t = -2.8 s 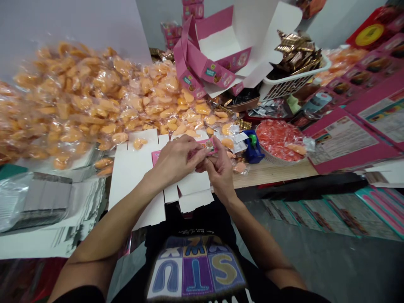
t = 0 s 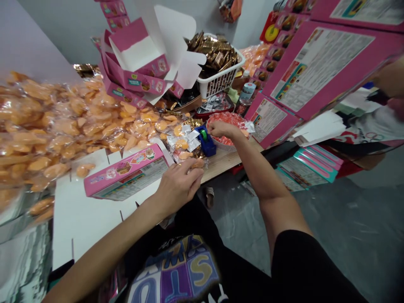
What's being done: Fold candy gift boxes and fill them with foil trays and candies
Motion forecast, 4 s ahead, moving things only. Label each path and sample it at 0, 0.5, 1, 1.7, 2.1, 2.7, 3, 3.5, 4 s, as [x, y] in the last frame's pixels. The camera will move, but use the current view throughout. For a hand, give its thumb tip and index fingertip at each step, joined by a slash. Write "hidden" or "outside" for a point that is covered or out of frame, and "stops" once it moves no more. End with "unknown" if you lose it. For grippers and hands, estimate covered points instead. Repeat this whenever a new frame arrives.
closed pink gift box: [126, 175] [126, 175] [126, 175] [126, 175] [126, 175] [126, 175] [138, 169] [146, 166] [143, 167]
strip of clear tape: hidden hidden [212, 145] [212, 153] [214, 156] [202, 163] [195, 167] [109, 189] hidden
left hand: [198, 174]/[202, 174] [209, 153]/[210, 154] [211, 145]/[210, 146] [215, 148]/[212, 150] [216, 156]/[217, 155] [162, 203]/[173, 187] [104, 193]/[97, 182] [110, 190]/[115, 182] [95, 192]/[110, 180]
right hand: [213, 137]/[213, 136] [217, 135]/[217, 138] [217, 147]/[213, 146] [211, 147]/[213, 153] [209, 152]/[216, 155] unknown

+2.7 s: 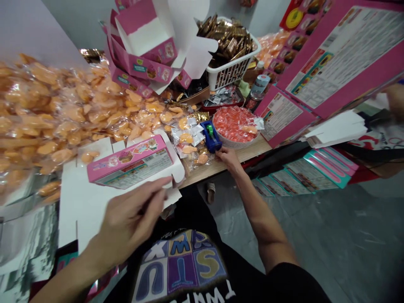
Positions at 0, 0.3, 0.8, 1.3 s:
closed pink gift box: [131, 163] [140, 160] [148, 158] [145, 158]
strip of clear tape: [204, 158] [197, 161] [109, 178] hidden
left hand: [159, 196]/[171, 180] [103, 182]/[96, 169] [110, 179]/[115, 172] [95, 179]/[110, 169]

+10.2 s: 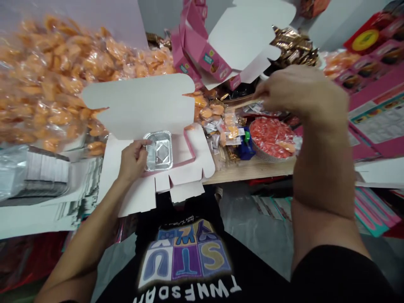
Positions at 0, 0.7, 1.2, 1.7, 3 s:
left hand: [146, 149]/[152, 143] [143, 149]/[149, 146] [168, 164]/[170, 158] [168, 165]/[173, 159] [194, 174]/[195, 171]
right hand: [252, 107]/[257, 104] [212, 142]/[201, 138] [224, 130]/[220, 124] [229, 121]/[226, 116] unknown

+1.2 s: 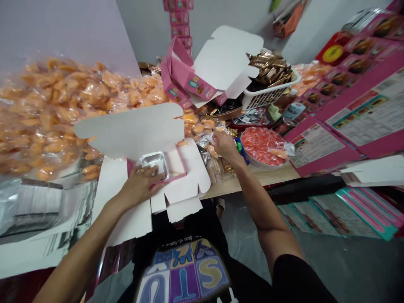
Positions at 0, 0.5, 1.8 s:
left hand: [163, 182]/[165, 175] [163, 182]/[168, 176] [188, 191]/[190, 187]
right hand: [215, 143]/[212, 137] [219, 134]/[216, 129] unknown

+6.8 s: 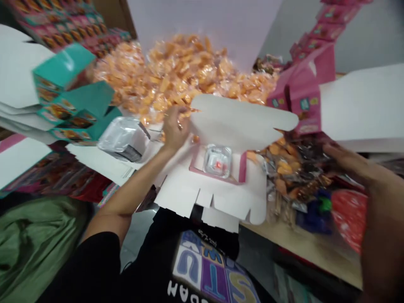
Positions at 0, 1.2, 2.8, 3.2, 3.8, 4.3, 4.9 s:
small foil tray: [218, 161] [218, 161] [218, 161] [218, 161] [212, 161] stops
wrapped orange candy: [181, 120] hidden hidden hidden [216, 163] stops
wrapped orange candy: hidden hidden [286, 153] [279, 158] [249, 155] [230, 157] [234, 160]
right hand: [318, 148]/[308, 143] [227, 158]/[224, 143] [293, 151]/[289, 148] [285, 161]/[279, 151] [254, 154]/[249, 147] [244, 161]/[239, 153] [276, 176]/[267, 160]

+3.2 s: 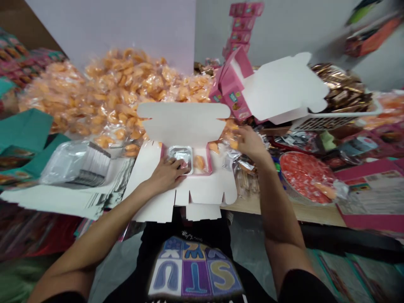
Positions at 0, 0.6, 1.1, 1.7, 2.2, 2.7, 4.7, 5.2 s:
wrapped orange candy: [232, 141] [207, 145] [194, 151] [197, 153] stops
left hand: [184, 175]/[189, 172] [179, 175]/[178, 164] [179, 161]/[180, 159] [163, 157]/[171, 154] [179, 171]/[179, 165] [174, 158]/[172, 160] [155, 133]/[155, 127] unknown
right hand: [236, 142]/[231, 135] [211, 142]/[206, 138] [206, 151]/[201, 146] [233, 156]/[223, 145] unknown

